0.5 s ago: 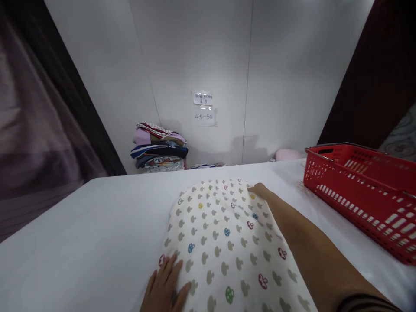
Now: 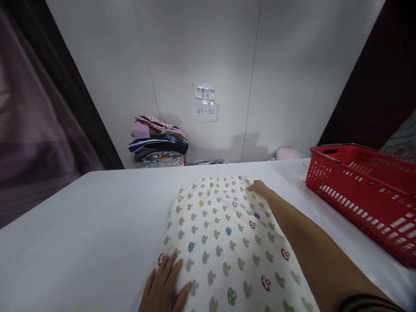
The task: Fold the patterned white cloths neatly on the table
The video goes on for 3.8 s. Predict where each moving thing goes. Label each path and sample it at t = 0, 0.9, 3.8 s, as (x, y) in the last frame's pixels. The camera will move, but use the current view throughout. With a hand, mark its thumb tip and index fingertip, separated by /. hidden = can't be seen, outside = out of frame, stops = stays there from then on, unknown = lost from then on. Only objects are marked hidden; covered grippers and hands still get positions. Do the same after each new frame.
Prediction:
right hand: (249, 189)/(251, 187) (240, 188)/(242, 186) (256, 182)/(259, 179)

